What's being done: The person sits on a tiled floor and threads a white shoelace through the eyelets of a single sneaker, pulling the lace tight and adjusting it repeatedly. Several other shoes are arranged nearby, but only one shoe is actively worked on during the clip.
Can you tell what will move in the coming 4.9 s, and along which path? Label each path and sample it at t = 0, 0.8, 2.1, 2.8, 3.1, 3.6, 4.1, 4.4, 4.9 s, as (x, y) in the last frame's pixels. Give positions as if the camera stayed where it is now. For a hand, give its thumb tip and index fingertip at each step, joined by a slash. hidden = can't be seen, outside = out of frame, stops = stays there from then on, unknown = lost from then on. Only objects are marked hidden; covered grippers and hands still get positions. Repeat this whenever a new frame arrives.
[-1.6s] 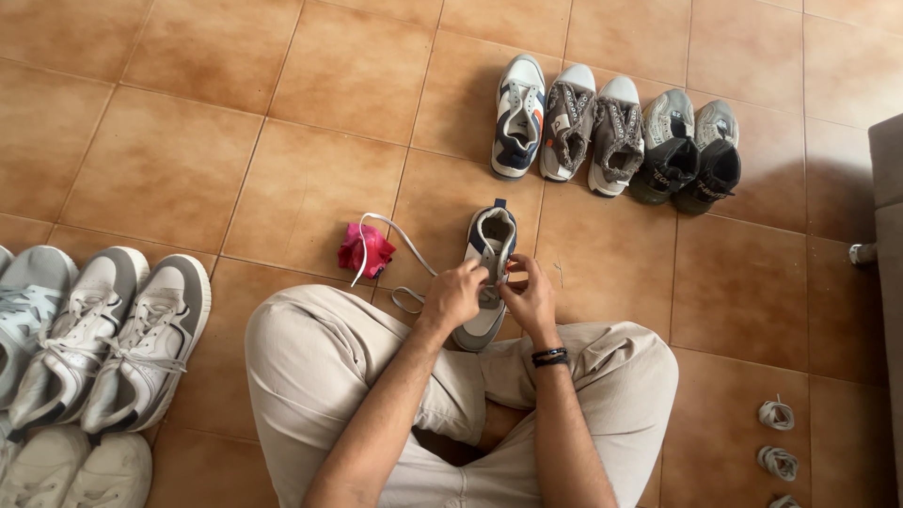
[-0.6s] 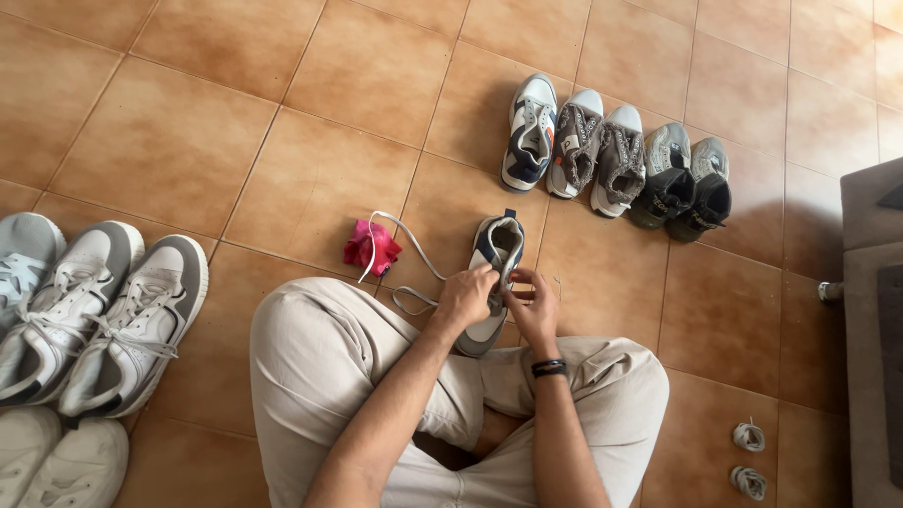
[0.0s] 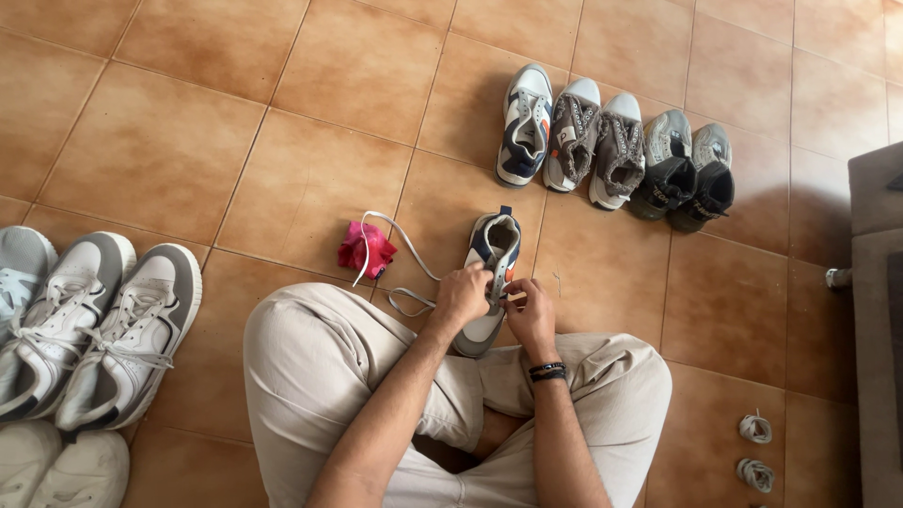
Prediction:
white, grey and navy sneaker: (491, 274) (489, 276) (488, 283) (497, 284) (493, 288) (492, 283) (491, 281) (489, 283) (526, 343)
white shoelace: (433, 277) (436, 276) (459, 285) (477, 294) (485, 296) (484, 295) (485, 293) (483, 292) (506, 304)
left hand: (484, 293)/(485, 286) (486, 288)/(488, 286) (476, 299)/(472, 285) (478, 288)/(480, 288) (474, 288)/(471, 280) (480, 289)/(466, 285) (474, 288)/(466, 283) (463, 287)/(458, 285) (494, 303)/(488, 301)
right hand: (504, 302)/(509, 291) (504, 298)/(504, 296) (487, 295)/(497, 284) (501, 294)/(509, 292) (529, 291)/(532, 290) (492, 297)/(508, 292) (504, 292)/(517, 294) (509, 291)/(516, 292) (542, 306)/(540, 310)

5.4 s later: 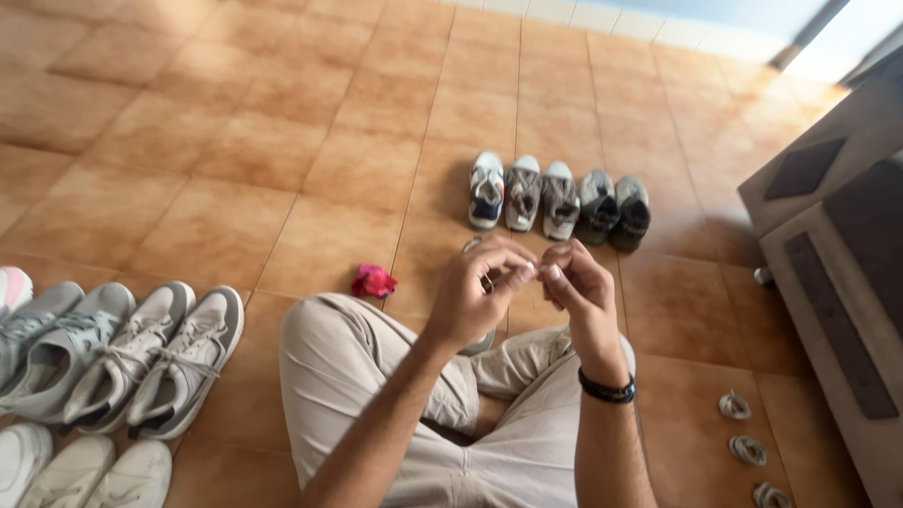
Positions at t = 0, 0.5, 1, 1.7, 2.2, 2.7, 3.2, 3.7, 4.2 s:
white, grey and navy sneaker: (480, 313) (480, 313) (480, 313) (480, 313) (480, 313) (471, 285) (467, 281) (465, 285) (468, 290)
white shoelace: (536, 271) (546, 258) (553, 265) (547, 266) (475, 304) (469, 306) (465, 303) stops
left hand: (531, 270)/(527, 271) (541, 275)/(538, 249) (548, 266)/(547, 261) (533, 262)/(517, 230) (351, 267)/(350, 253) (471, 307)/(456, 293) (468, 305)/(456, 300) (465, 300)/(458, 301) (430, 277)/(425, 280)
right hand: (549, 268)/(544, 277) (549, 277)/(555, 273) (554, 271)/(557, 265) (568, 265)/(570, 269) (608, 274)/(611, 275) (482, 306)/(483, 302) (477, 302)/(478, 298) (471, 304)/(472, 301) (483, 299)/(487, 299)

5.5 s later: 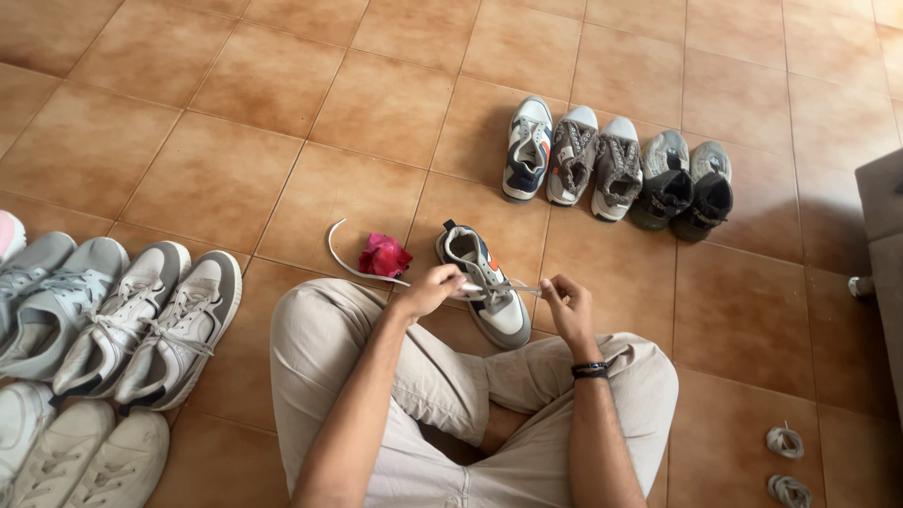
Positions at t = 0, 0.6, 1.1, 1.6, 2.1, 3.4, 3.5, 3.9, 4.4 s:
white, grey and navy sneaker: (485, 286) (457, 293) (464, 287) (480, 281) (480, 278) stops
white shoelace: (487, 289) (458, 297) (469, 290) (471, 283) (480, 284) (478, 291) stops
left hand: (463, 280)/(461, 289) (386, 286)/(384, 285) (462, 294)/(452, 290) (441, 269)/(440, 269) (480, 283)/(472, 279) (475, 289)/(463, 293) (477, 287)/(468, 291) (480, 280)/(471, 264) (477, 297)/(474, 293)
right hand: (544, 280)/(546, 294) (505, 272)/(506, 279) (511, 273)/(514, 280) (495, 294)/(496, 280) (492, 295)/(496, 278) (483, 269)/(491, 269) (486, 267)/(494, 266) (491, 276)/(499, 266) (490, 269)/(498, 266)

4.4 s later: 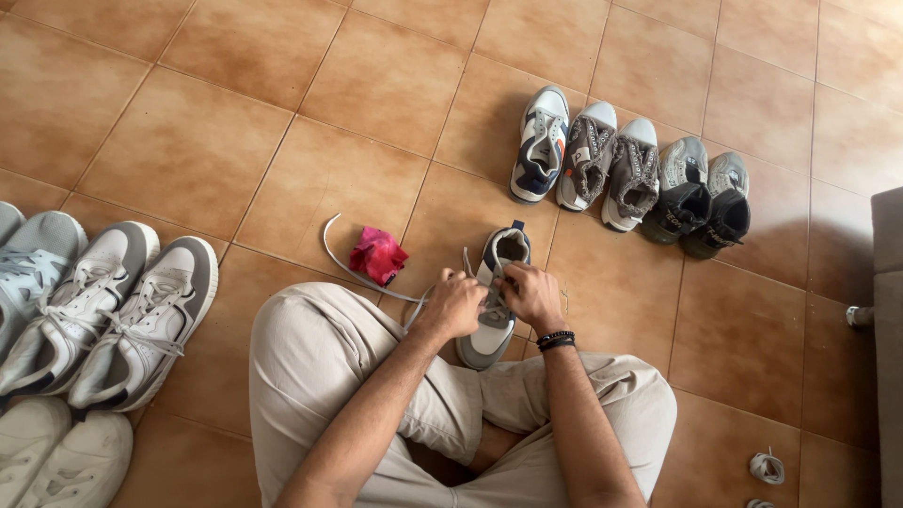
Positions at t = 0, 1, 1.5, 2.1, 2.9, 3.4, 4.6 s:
white, grey and navy sneaker: (495, 296) (494, 396) (494, 396) (504, 308) (505, 292) (502, 293) (516, 313)
white shoelace: (488, 303) (506, 309) (484, 252) (493, 301) (497, 300) (502, 305) (514, 308)
left hand: (479, 309)/(477, 303) (519, 289)/(521, 290) (482, 259)/(488, 239) (496, 298)/(492, 294) (504, 300)/(506, 295) (505, 297)/(505, 296) (494, 298)/(494, 297)
right hand: (497, 282)/(506, 280) (524, 290)/(531, 289) (455, 292)/(458, 290) (516, 295)/(533, 272) (519, 290)/(526, 271) (521, 303)/(525, 295) (619, 331)/(618, 324)

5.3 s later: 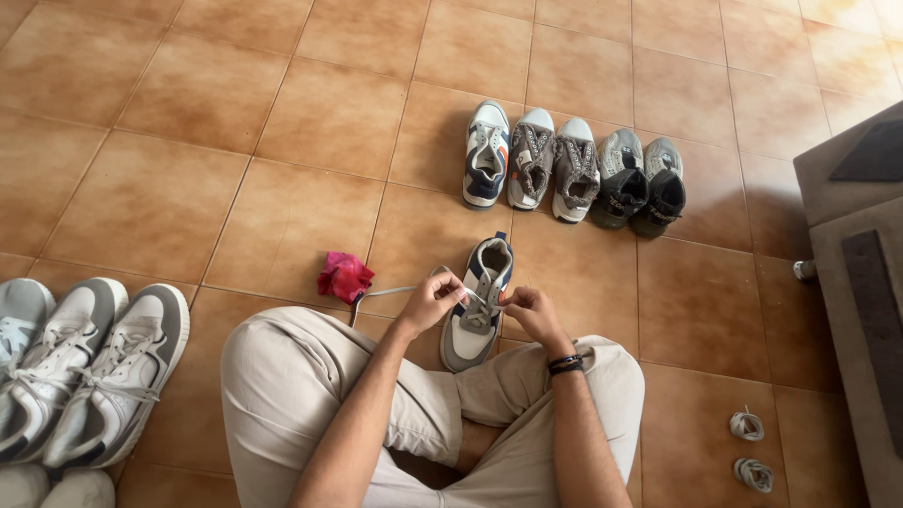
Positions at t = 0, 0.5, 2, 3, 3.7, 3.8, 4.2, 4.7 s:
left hand: (463, 290)/(463, 296) (448, 294)/(448, 289) (469, 290)/(471, 283) (472, 296)/(464, 291) (463, 297)/(457, 296) (457, 297)/(455, 297) (452, 308)/(446, 311) (445, 338)/(440, 339)
right hand: (506, 307)/(510, 309) (493, 312)/(503, 312) (550, 300)/(553, 297) (487, 301)/(499, 299) (490, 297)/(498, 294) (493, 298)/(498, 296) (517, 305)/(522, 306) (534, 318)/(540, 316)

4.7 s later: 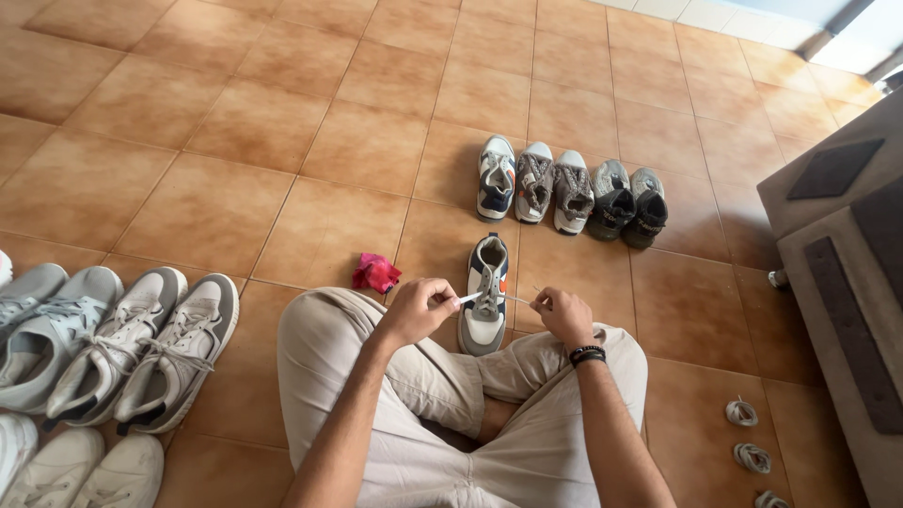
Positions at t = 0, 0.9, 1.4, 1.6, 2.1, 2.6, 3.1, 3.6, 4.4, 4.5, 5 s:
white, grey and navy sneaker: (485, 295) (485, 295) (485, 295) (485, 295) (485, 295) (485, 295) (485, 295) (485, 295) (504, 299) (503, 297) (491, 282)
white shoelace: (481, 296) (491, 301) (507, 299) (514, 302) (551, 302) (597, 291) (597, 291) (602, 293) (458, 281) (450, 277) (466, 291)
left hand: (459, 301)/(454, 305) (479, 305)/(474, 309) (502, 301)/(496, 307) (505, 303)/(500, 308) (547, 300)/(540, 304) (600, 294)/(596, 286) (597, 294)/(601, 267) (598, 296)/(596, 265) (343, 212)/(329, 201) (324, 221)/(312, 210) (429, 261)/(435, 243)
right hand: (534, 306)/(541, 306) (541, 290)/(545, 304) (540, 289)/(546, 288) (551, 291)/(556, 286) (577, 290)/(575, 298) (604, 297)/(600, 301) (612, 304)/(628, 283) (604, 296)/(607, 293) (528, 294)/(530, 292) (518, 292)/(519, 290) (512, 285)/(511, 276)

